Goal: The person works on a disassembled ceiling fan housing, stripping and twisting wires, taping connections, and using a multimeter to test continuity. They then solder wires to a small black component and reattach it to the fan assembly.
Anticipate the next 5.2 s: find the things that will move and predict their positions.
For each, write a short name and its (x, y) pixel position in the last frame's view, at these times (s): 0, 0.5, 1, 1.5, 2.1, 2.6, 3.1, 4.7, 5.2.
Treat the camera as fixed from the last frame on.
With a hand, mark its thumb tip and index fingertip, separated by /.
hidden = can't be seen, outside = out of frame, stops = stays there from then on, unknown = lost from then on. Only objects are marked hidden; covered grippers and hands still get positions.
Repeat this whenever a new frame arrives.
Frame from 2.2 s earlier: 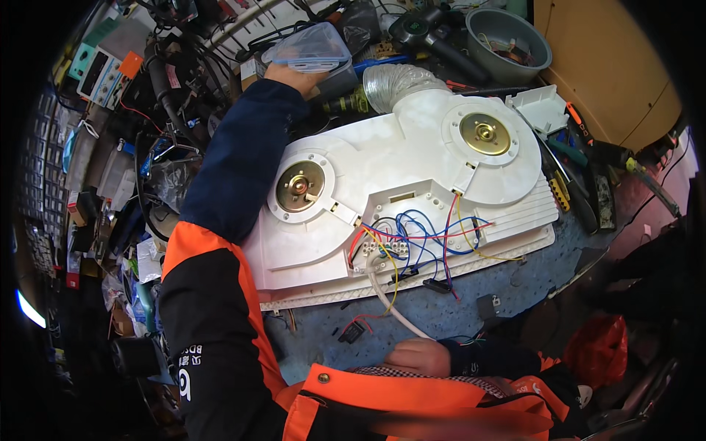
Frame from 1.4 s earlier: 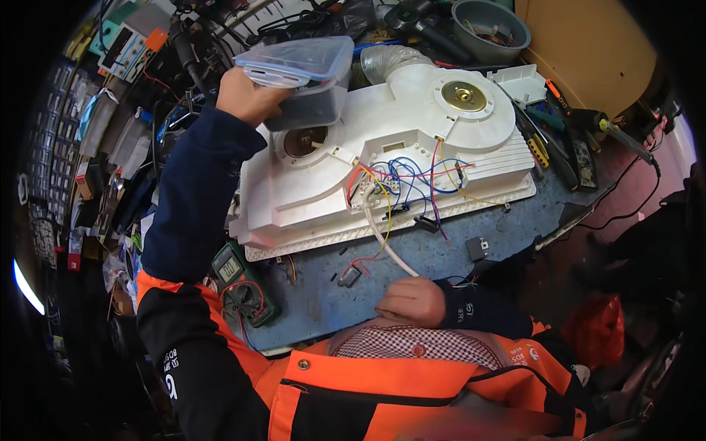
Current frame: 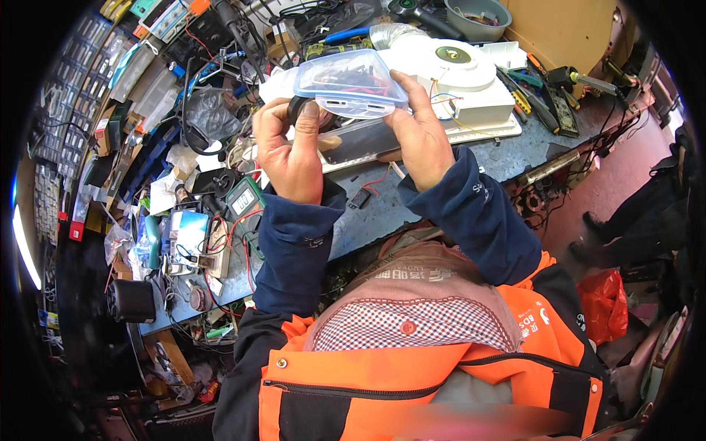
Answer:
clear plastic box with blue-rimmed lid: (351, 99) (362, 97) (367, 97) (357, 148) (352, 207) (362, 199) (330, 211) hidden hidden
roll of black electrical tape: (302, 110) (321, 112) (290, 138) (303, 201) (318, 264) (331, 254) (331, 291) (407, 242) (481, 249)
left hand: (313, 104)/(308, 108) (318, 105)/(320, 105) (283, 141)/(283, 124) (308, 195)/(316, 180) (316, 239)/(332, 208) (333, 223)/(337, 199) (330, 261)/(328, 217) (395, 205)/(407, 200) (470, 268)/(478, 241)
right hand: (388, 113)/(389, 80) (404, 107)/(401, 73) (408, 111)/(404, 78) (408, 191)/(401, 133) (430, 253)/(400, 191) (410, 233)/(403, 178) (391, 273)/(373, 180) (405, 266)/(407, 220) (494, 245)/(479, 249)

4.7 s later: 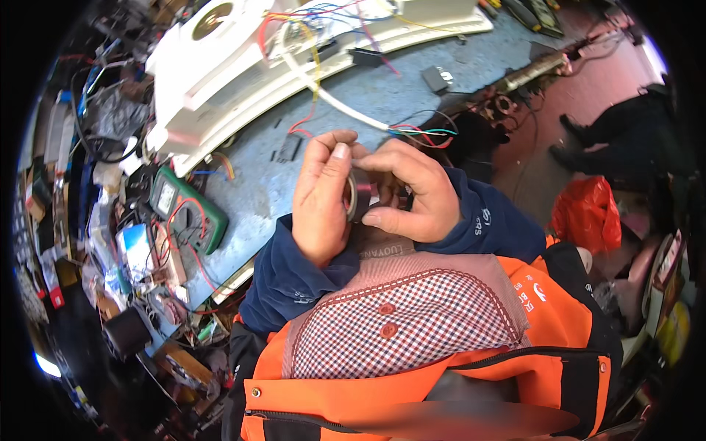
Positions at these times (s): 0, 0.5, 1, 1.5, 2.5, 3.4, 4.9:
roll of black electrical tape: (361, 194) (462, 181) (466, 187) (463, 191) (454, 187) (454, 200) (453, 191)
left hand: (334, 147)/(350, 135) (452, 207)/(457, 171) (455, 217)/(461, 192) (457, 210)/(465, 198) (443, 173)/(456, 178) (461, 184)/(460, 196) (455, 218)/(458, 198)
right hand: (364, 227)/(354, 165) (478, 173)/(458, 179) (454, 204)/(470, 163) (456, 201)/(471, 162) (469, 201)/(482, 191) (465, 208)/(481, 211) (476, 197)/(478, 194)

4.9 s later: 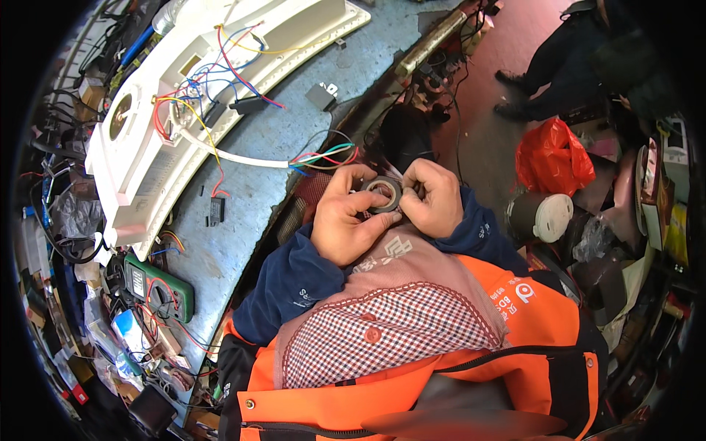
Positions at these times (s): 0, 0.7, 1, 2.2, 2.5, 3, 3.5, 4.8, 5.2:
roll of black electrical tape: (382, 195) (378, 201) (372, 233) (260, 154) (265, 141) (270, 132) (273, 130) (277, 135) (285, 142)
blue-handled cutters: hidden hidden hidden hidden hidden hidden hidden (357, 8) (362, 121)
left hand: (393, 220)/(388, 200) (395, 223)/(386, 205) (381, 261)/(373, 247) (225, 135)/(251, 124) (230, 131)/(268, 96) (252, 126)/(281, 81) (253, 121)/(283, 80) (248, 121)/(284, 82) (265, 123)/(310, 90)
right hand: (408, 192)/(409, 188) (401, 203)/(403, 196) (425, 178)/(427, 175) outside outside outside outside (387, 14)/(360, 28) (369, 145)/(381, 141)

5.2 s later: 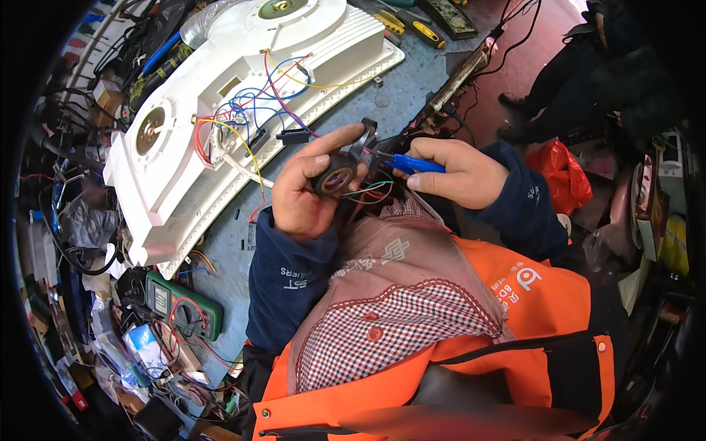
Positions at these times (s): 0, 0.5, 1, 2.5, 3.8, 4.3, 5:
roll of black electrical tape: (335, 178) (340, 182) (336, 177) hidden (225, 275) stops
blue-handled cutters: (406, 163) (404, 161) (440, 122) (424, 63) stops
short strip of black tape: hidden hidden (368, 130) (325, 206) (276, 220) (267, 223) (246, 225)
yellow wire: (246, 143) (246, 143) (246, 143) (246, 143) (239, 178) (234, 176) (227, 177)
left hand: (316, 157)/(354, 126) (328, 163)/(366, 134) (319, 159)/(355, 129) (246, 254)/(238, 234) (267, 231)/(262, 218) (245, 226)/(259, 232) (256, 229)/(266, 231)
right hand: (409, 184)/(416, 178) (406, 180)/(411, 168) (434, 136)/(422, 110) (338, 206)/(327, 207) (280, 216)/(273, 219) (271, 217)/(249, 199) (267, 222)/(240, 198)

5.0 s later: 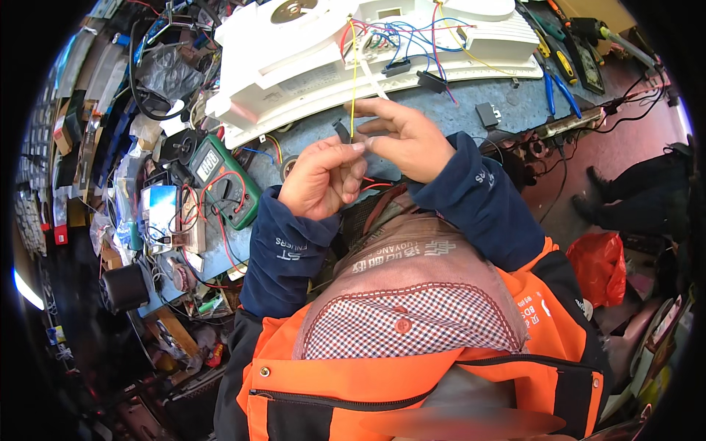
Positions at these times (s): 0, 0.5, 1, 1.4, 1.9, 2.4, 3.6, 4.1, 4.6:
short strip of black tape: (344, 133) (354, 144) (361, 143) (346, 134) (357, 139) (363, 134) (365, 132) (369, 128) (375, 129)
yellow wire: (354, 79) (354, 83) (358, 84) (359, 78) (357, 76) (363, 69) (373, 69) (373, 69) (369, 74)
left hand: (353, 141)/(360, 148) (338, 143)/(354, 145) (354, 144)/(361, 145) (355, 146)/(356, 147) (344, 130)/(352, 144) (359, 145)/(361, 144) (358, 141)/(368, 148) (368, 139)/(363, 140) (377, 147)/(377, 142)
right hand: (365, 141)/(350, 109) (361, 145)/(364, 146) (362, 134)/(366, 146) (370, 118)/(360, 130) (361, 142)/(354, 136) (368, 133)/(372, 136) (368, 129)/(353, 120) (376, 131)/(372, 126) (378, 127)/(377, 127)

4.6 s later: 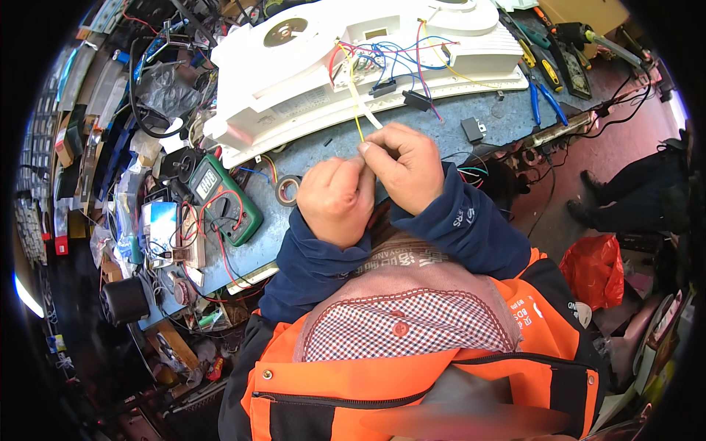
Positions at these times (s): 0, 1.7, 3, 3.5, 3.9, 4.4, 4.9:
short strip of black tape: (364, 149) hidden (317, 149) stops
yellow wire: (354, 99) (337, 93) (337, 93) (337, 93) (337, 93) (337, 93) (325, 87)
white cable with colored wire ends: (370, 116) (370, 116) (380, 128) (381, 127) (385, 133) (379, 121) (379, 121)
left hand: (366, 166)/(365, 162) (343, 184)/(340, 171) (373, 193)/(374, 191) (377, 199)/(379, 196) (378, 198)/(380, 196) (364, 186)/(368, 185) (339, 165)/(345, 168)
right hand: (366, 147)/(366, 146) (385, 185)/(385, 181) (425, 174)/(426, 159) (393, 199)/(390, 185) (397, 198)/(398, 189) (443, 184)/(441, 179) (367, 180)/(365, 146)

